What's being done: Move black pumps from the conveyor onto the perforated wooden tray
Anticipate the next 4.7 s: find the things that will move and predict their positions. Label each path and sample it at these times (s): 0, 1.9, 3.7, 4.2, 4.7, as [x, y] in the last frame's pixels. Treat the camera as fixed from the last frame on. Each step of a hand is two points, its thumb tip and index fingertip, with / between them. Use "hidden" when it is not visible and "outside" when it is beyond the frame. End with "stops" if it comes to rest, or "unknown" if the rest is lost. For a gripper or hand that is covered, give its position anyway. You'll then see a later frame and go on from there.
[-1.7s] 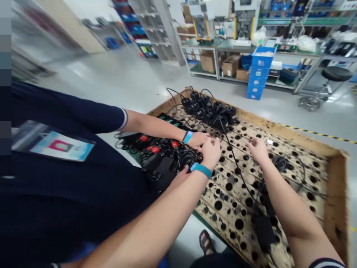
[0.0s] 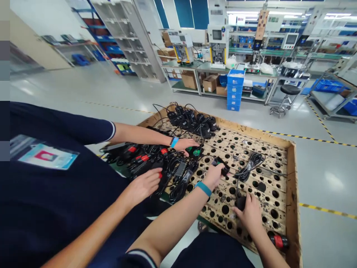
black pump assembly with cables, controller and power adapter: [240, 190] [230, 197] [193, 154] stops
left hand: [226, 166]/[222, 164] [212, 158]/[207, 153] [208, 163]/[207, 152] [206, 163]/[207, 151] [210, 164]/[207, 153]
right hand: [236, 205]/[246, 191] [241, 225]/[239, 202] [188, 129]/[189, 131] [192, 128]/[193, 130] [193, 129]/[195, 129]

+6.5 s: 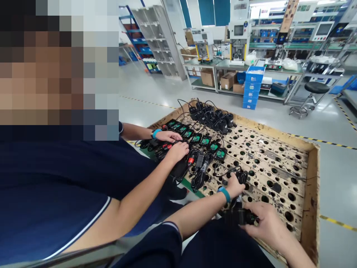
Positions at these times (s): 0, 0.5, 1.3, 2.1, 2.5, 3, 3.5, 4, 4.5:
black pump assembly with cables, controller and power adapter: [240, 205] [218, 184] [218, 178] [214, 170] [215, 169] [216, 170] [223, 173] stops
left hand: [242, 183]/[237, 175] [213, 176]/[211, 162] [220, 184]/[211, 167] [211, 172]/[211, 164] [211, 181]/[207, 170] [213, 174]/[223, 178] [213, 181]/[225, 179] [218, 182]/[232, 180] unknown
right hand: [246, 224]/[242, 213] [224, 181]/[231, 181] [235, 177]/[236, 171] [211, 178]/[211, 180] [213, 176]/[214, 177] [222, 173]/[224, 176] [228, 172]/[232, 175] [230, 163]/[232, 165] [222, 155]/[224, 157]

